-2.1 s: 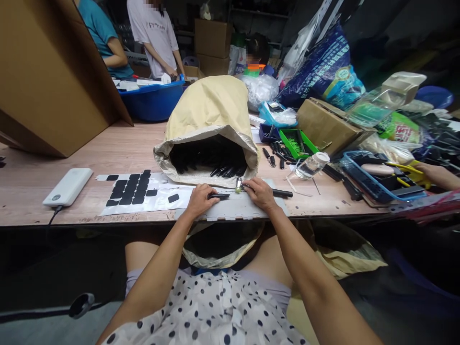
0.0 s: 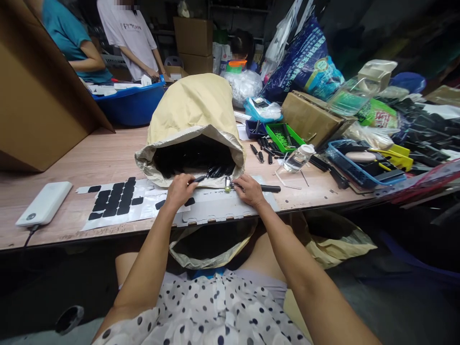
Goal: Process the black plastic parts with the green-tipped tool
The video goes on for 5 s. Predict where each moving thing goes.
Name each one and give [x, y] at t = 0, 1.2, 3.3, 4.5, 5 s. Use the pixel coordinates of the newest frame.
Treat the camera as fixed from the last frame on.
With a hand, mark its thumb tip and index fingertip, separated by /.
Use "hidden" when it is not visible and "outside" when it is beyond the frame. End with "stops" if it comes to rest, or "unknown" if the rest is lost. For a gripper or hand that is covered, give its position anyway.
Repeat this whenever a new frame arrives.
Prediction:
small green-tipped hammer with black handle: [253, 187] [242, 202] [255, 189] stops
black plastic part: [196, 180] [207, 196] hidden hidden hidden
black plastic part: hidden hidden hidden [197, 174] [206, 197]
left hand: [197, 183]/[197, 182] [211, 199]/[212, 196] [223, 248]/[226, 243] [195, 178]/[198, 176] [208, 199]/[209, 195]
right hand: [234, 186]/[229, 184] [223, 195]/[214, 191] [237, 187]/[232, 185] stops

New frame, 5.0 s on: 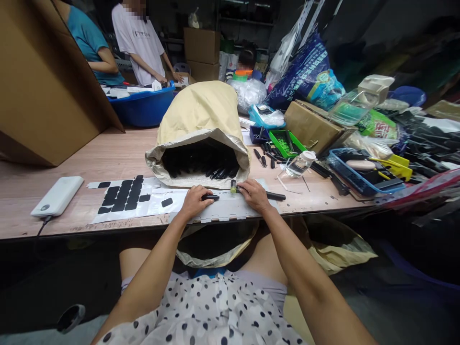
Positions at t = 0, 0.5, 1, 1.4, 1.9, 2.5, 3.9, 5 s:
small green-tipped hammer with black handle: [257, 193] [238, 205] [241, 205] [258, 192] [258, 192] [257, 192] [255, 195] [252, 197]
black plastic part: [209, 197] [209, 197] [210, 198] [210, 198] [223, 242] hidden hidden hidden
left hand: [212, 199]/[213, 196] [213, 200]/[213, 200] [213, 200]/[214, 197] [212, 201]/[212, 198] [225, 246]/[226, 246] [232, 244]/[231, 246] [212, 202]/[213, 198] [213, 201]/[214, 198]
right hand: [240, 188]/[234, 186] [220, 195]/[211, 192] [227, 196]/[220, 193] [240, 189]/[235, 188] [239, 190]/[234, 188] [238, 190]/[233, 187] [237, 189]/[230, 185] [234, 190]/[227, 186]

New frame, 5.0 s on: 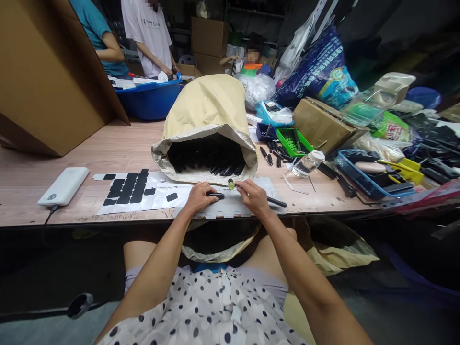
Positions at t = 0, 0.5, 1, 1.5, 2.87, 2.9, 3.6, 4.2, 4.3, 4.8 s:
small green-tipped hammer with black handle: [257, 196] [260, 189] [259, 191] [259, 191] [246, 197] [246, 198] [248, 202] [259, 190] stops
black plastic part: [213, 195] [225, 206] hidden hidden hidden hidden hidden hidden hidden hidden
black plastic part: hidden hidden hidden [226, 170] [215, 195] [215, 195] [215, 194] [215, 194] [217, 195] hidden
left hand: [217, 198]/[217, 195] [227, 211]/[229, 209] [220, 233]/[223, 232] [230, 172]/[229, 171] [214, 197]/[213, 195] [214, 197]/[213, 195] [215, 197]/[215, 195] [213, 196]/[213, 194] [215, 197]/[215, 195] [219, 234]/[223, 232]
right hand: [238, 188]/[231, 183] [242, 187]/[236, 185] [241, 187]/[236, 184] [240, 187]/[236, 185] [229, 187]/[220, 183] [226, 189]/[218, 184] [229, 191]/[221, 188] [240, 186]/[235, 184] stops

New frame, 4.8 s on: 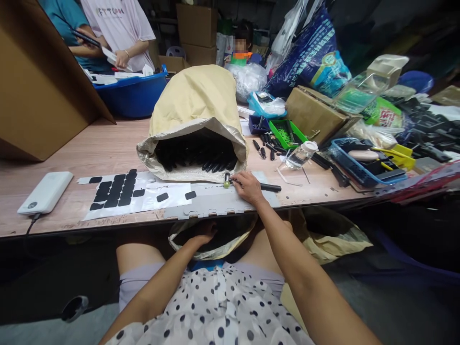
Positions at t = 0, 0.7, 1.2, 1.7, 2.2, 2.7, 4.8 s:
small green-tipped hammer with black handle: [252, 184] [252, 184] [252, 184] [253, 185] [247, 189] [245, 195] [251, 184]
black plastic part: hidden hidden [195, 166] [209, 192] [210, 192] [210, 191] hidden
left hand: [215, 231]/[219, 228] [196, 160]/[197, 159] [195, 168]/[196, 167] [210, 194]/[210, 190] [212, 195]/[211, 191] [212, 194]/[213, 191] [192, 214]/[198, 214]
right hand: [233, 182]/[229, 179] [233, 182]/[228, 180] [233, 182]/[228, 180] [234, 182]/[228, 180] [228, 184]/[220, 179] [224, 188]/[216, 184] [232, 183]/[228, 181]

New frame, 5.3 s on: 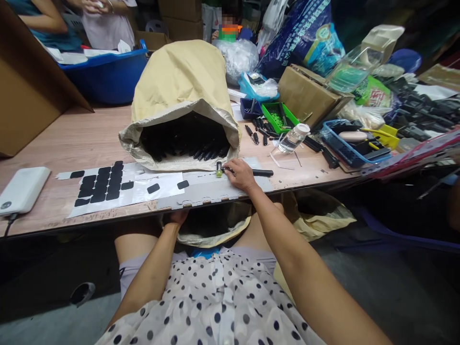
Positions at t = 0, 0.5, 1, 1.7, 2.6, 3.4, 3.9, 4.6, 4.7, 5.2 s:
small green-tipped hammer with black handle: [244, 172] [246, 170] [246, 171] [246, 174] [246, 175] [232, 199] [232, 198] [247, 182] stops
black plastic part: hidden hidden hidden hidden [200, 184] [201, 185] [201, 185] [200, 185] [200, 185] [219, 225]
right hand: [226, 170]/[221, 168] [226, 169]/[222, 167] [226, 170]/[223, 169] [227, 173]/[223, 173] [232, 176]/[229, 171] [219, 188]/[210, 180] [219, 189]/[208, 179] [234, 177]/[227, 172] stops

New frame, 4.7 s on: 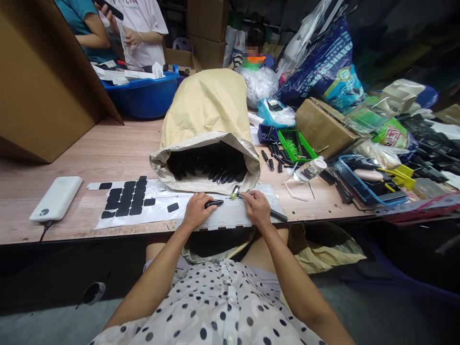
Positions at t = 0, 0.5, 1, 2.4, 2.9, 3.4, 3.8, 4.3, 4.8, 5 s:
small green-tipped hammer with black handle: [259, 206] [258, 206] [258, 205] [258, 206] [241, 221] [248, 221] [262, 202] stops
black plastic part: [213, 203] [229, 247] hidden hidden hidden hidden hidden hidden hidden hidden
black plastic part: hidden hidden hidden [217, 202] [212, 201] [215, 202] [217, 203] [230, 246] hidden hidden
left hand: [214, 205]/[215, 202] [226, 245]/[229, 243] [219, 244]/[221, 241] [215, 204]/[216, 201] [216, 205]/[217, 201] [215, 205]/[217, 202] [217, 206]/[217, 202] [227, 247]/[229, 245] [224, 247]/[227, 245] [237, 241]/[240, 243]
right hand: [246, 199]/[239, 193] [245, 198]/[239, 193] [245, 198]/[238, 193] [245, 197]/[240, 192] [228, 210]/[219, 201] [236, 208]/[228, 201] [248, 195]/[241, 191] stops

